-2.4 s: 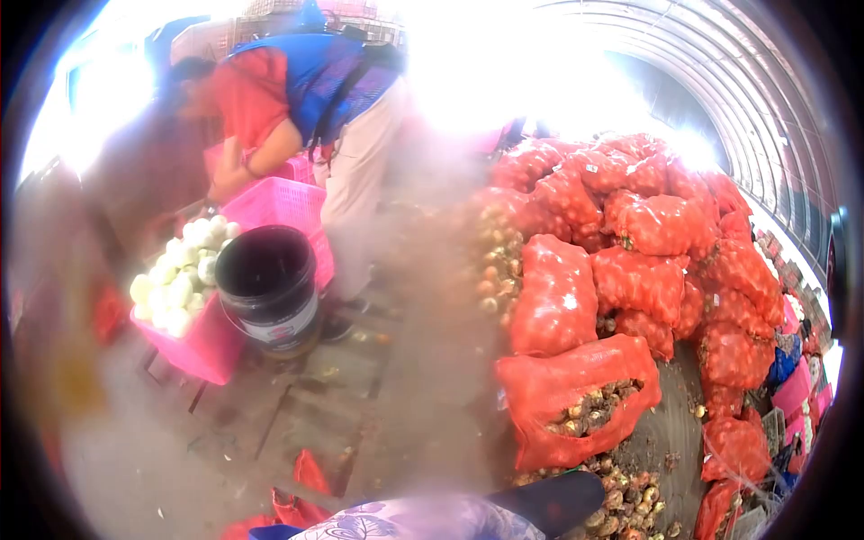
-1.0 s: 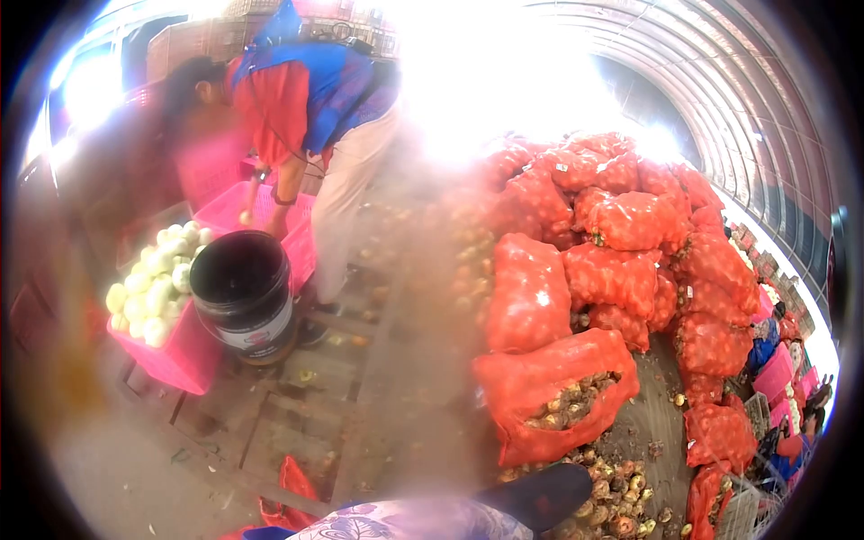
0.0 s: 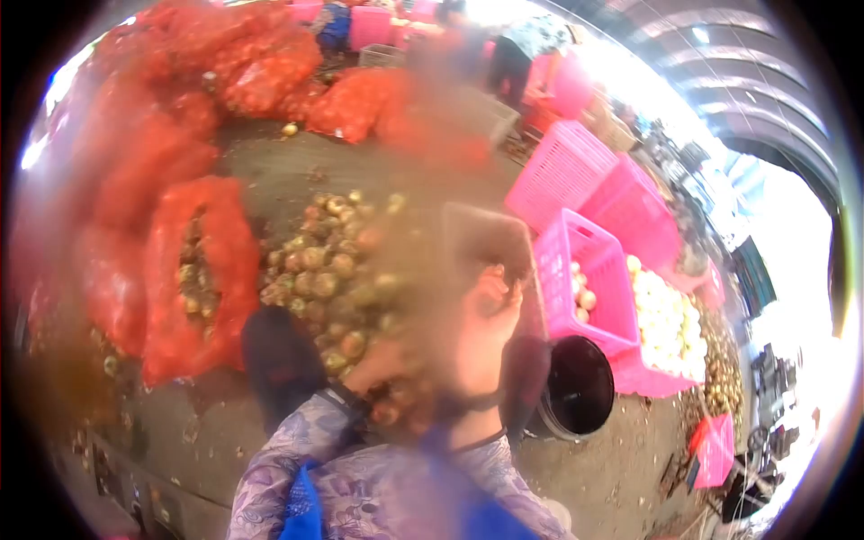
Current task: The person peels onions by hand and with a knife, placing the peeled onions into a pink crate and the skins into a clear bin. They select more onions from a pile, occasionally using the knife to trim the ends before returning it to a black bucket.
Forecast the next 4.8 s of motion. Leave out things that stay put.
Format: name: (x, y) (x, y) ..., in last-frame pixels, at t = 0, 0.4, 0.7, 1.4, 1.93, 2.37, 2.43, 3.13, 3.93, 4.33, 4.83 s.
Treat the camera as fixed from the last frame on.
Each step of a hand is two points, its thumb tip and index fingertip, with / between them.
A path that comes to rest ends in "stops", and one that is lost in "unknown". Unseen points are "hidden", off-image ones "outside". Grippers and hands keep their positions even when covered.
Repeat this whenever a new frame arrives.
curved knife: (497, 289) (619, 327) (614, 335) (570, 327) (656, 381) (637, 393) (632, 390) (603, 380) (633, 388) stops
left hand: (419, 364)/(421, 347) (420, 362)/(420, 352) (419, 359)/(419, 353) (419, 359)/(420, 352) (452, 406)/(452, 399) (495, 440)/(501, 427) (501, 438)/(507, 425) (538, 443)/(542, 436) (537, 452)/(544, 442) (546, 447)/(548, 440) (535, 466)/(550, 458)
right hand: (519, 281)/(508, 271) (605, 310)/(602, 302) (582, 323)/(579, 319) (556, 318)/(564, 309) (624, 365)/(635, 354) (618, 385)/(621, 371) (626, 392)/(621, 371) (566, 387)/(570, 375) (587, 377)/(588, 369) (571, 364)/(581, 356) (568, 356)/(577, 352)

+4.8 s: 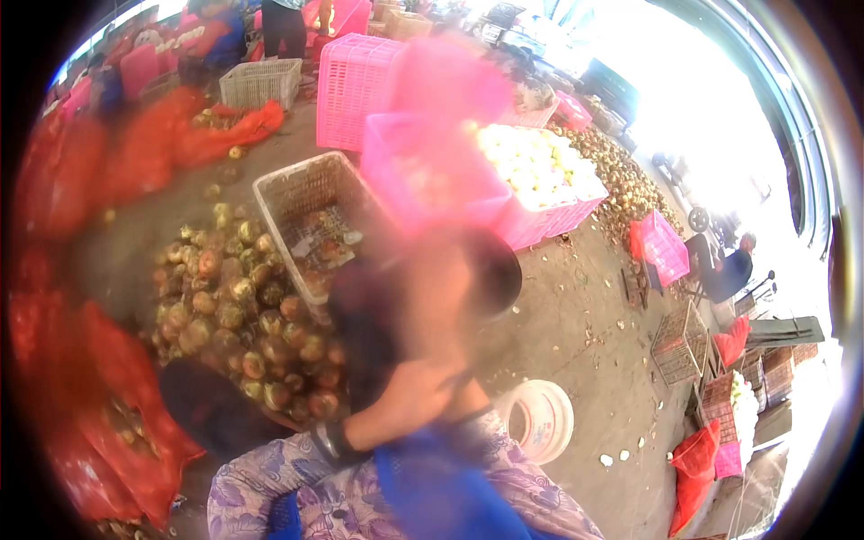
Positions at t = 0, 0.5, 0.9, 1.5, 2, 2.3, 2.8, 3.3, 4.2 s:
curved knife: (505, 243) (502, 242) (539, 249) (481, 241) hidden hidden hidden hidden hidden
left hand: (451, 382)/(460, 366) (423, 360)/(424, 354) (404, 351)/(403, 344) (426, 378)/(431, 373) (427, 399)/(430, 394) (418, 379)/(422, 374) (407, 357)/(411, 352) (408, 369)/(414, 360) (413, 388)/(418, 375)
right hand: (415, 253)/(423, 243) (440, 263)/(441, 256) (524, 232)/(515, 224) (434, 275)/(434, 256) unknown

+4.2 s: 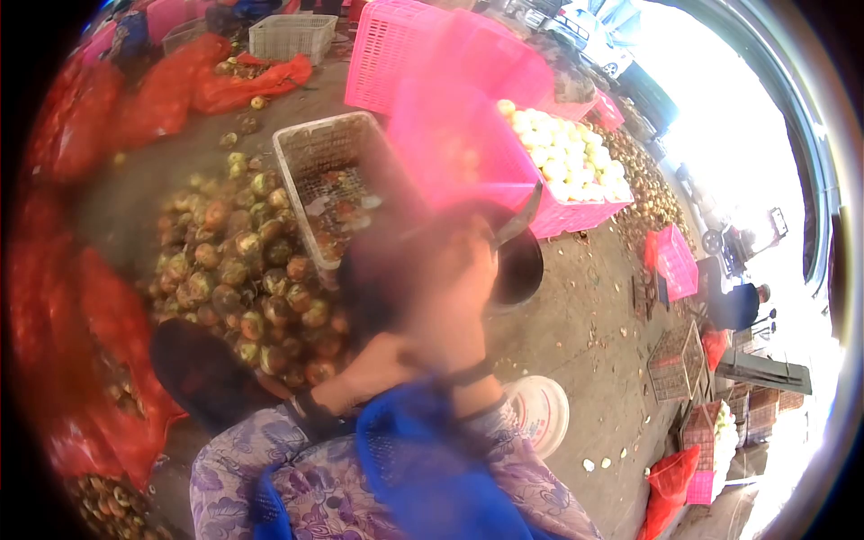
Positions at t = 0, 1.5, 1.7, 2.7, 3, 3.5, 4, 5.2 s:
curved knife: hidden (552, 223) (549, 230) (531, 244) (551, 247) (557, 261) (602, 251) (378, 199)
left hand: (428, 376)/(434, 363) (445, 347)/(443, 343) (432, 333)/(431, 330) (454, 356)/(454, 343) (461, 355)/(466, 342) (487, 364)/(500, 340) (430, 356)/(435, 344) (138, 414)/(133, 409)

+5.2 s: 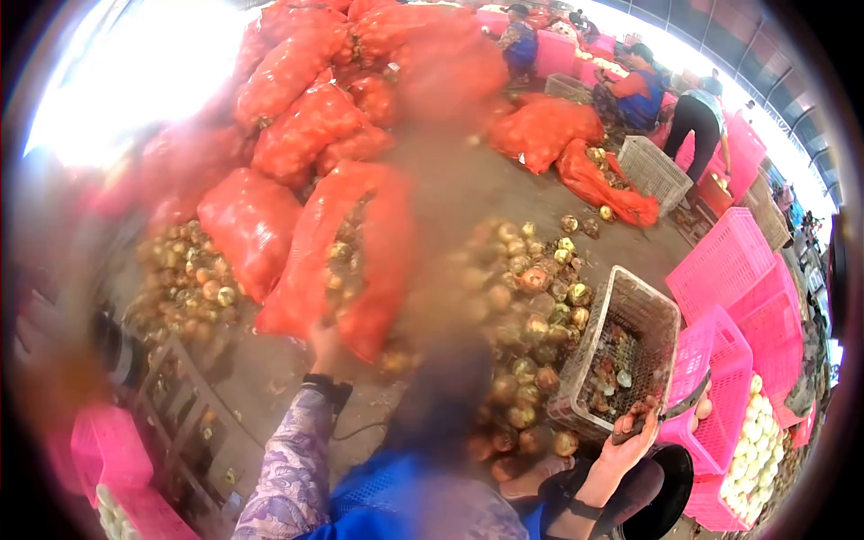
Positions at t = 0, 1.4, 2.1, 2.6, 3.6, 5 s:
curved knife: (661, 416) (675, 424) (701, 409) (695, 403) (634, 366) (621, 379)
onion: hidden hidden hidden hidden (621, 366) (604, 338)
left hand: (337, 319)/(337, 312) (535, 427)/(545, 421) (532, 421)/(537, 416) (563, 376)/(569, 369) (608, 332)/(619, 339) (606, 306)/(616, 309)
right hand: (658, 405)/(652, 394) (685, 415)/(678, 406) (690, 418)/(675, 409) (675, 407)/(663, 401) (617, 357)/(629, 350) (618, 405)/(622, 394)

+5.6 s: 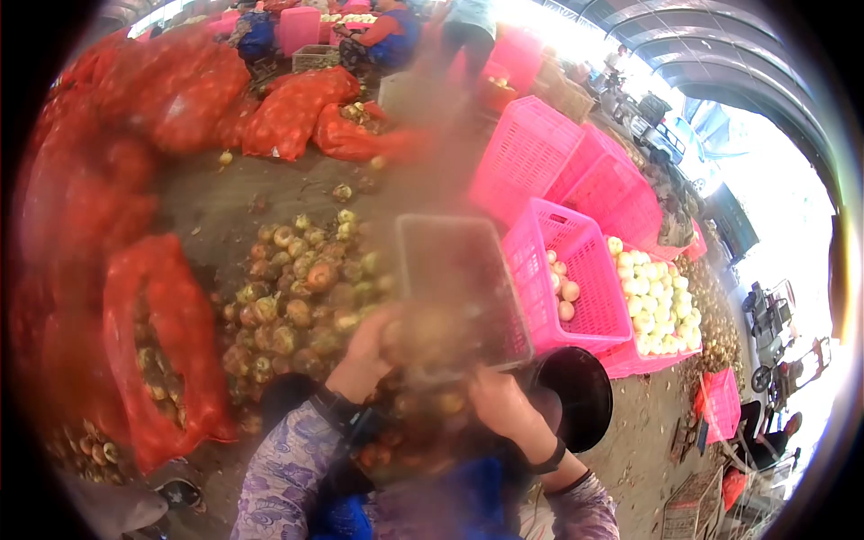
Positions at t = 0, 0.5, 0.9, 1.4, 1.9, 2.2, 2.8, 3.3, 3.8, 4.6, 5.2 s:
curved knife: (455, 364) (453, 368) (446, 371) (428, 368) (435, 363) (420, 357) (431, 343) (425, 350) (465, 319) (469, 354) (427, 348)
onion: (412, 337) (410, 342) (412, 343) (427, 330) (415, 331) (418, 336) (421, 330) (418, 333) (455, 350) (416, 309) (407, 301)
left hand: (397, 304)/(413, 300) (397, 307)/(413, 305) (403, 311)/(416, 311) (405, 300)/(429, 302) (398, 299)/(418, 297) (405, 312)/(426, 306) (419, 307)/(421, 299) (409, 307)/(420, 304) (450, 373)/(460, 313) (430, 324)/(418, 282) (400, 302)/(409, 277)
right hand: (470, 400)/(463, 387) (470, 396)/(464, 387) (462, 404)/(453, 387) (419, 396)/(422, 394) (438, 386)/(426, 396) (433, 393)/(432, 383) (425, 352)/(450, 339) (418, 364)/(435, 341) (469, 339)/(485, 322) (476, 358)/(494, 348) (454, 352)/(462, 323)

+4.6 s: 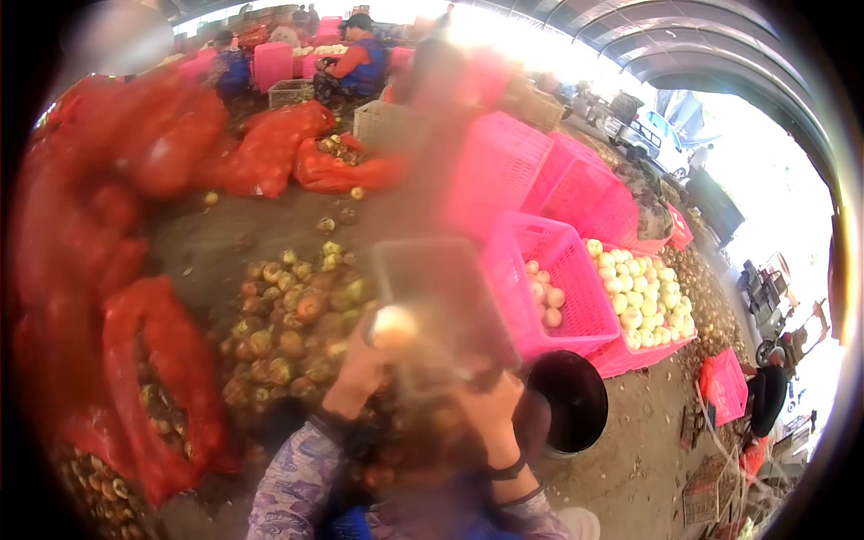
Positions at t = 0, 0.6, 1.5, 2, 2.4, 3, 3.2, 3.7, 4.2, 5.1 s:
curved knife: (445, 367) (409, 366) hidden hidden hidden hidden hidden hidden (496, 346) (520, 338)
onion: (393, 331) (384, 325) (396, 343) (395, 346) (366, 332) (394, 350) (405, 361) (410, 364) (429, 361) (430, 377)
left hand: (406, 343)/(393, 306) (377, 326)/(386, 302) (406, 345)/(399, 320) (392, 345)/(396, 321) (360, 333)/(369, 304) (388, 354)/(403, 317) (398, 365)/(410, 332) (398, 388)/(415, 341) (409, 376)/(413, 326) (424, 375)/(434, 346)
right hand: (452, 371)/(468, 360) (435, 368)/(440, 340) (417, 360)/(421, 341) (424, 355)/(427, 329) (456, 354)/(466, 344) (429, 372)/(430, 352) (425, 368)/(428, 334) (459, 354)/(458, 342) (469, 351)/(461, 343) (474, 364)/(472, 348)

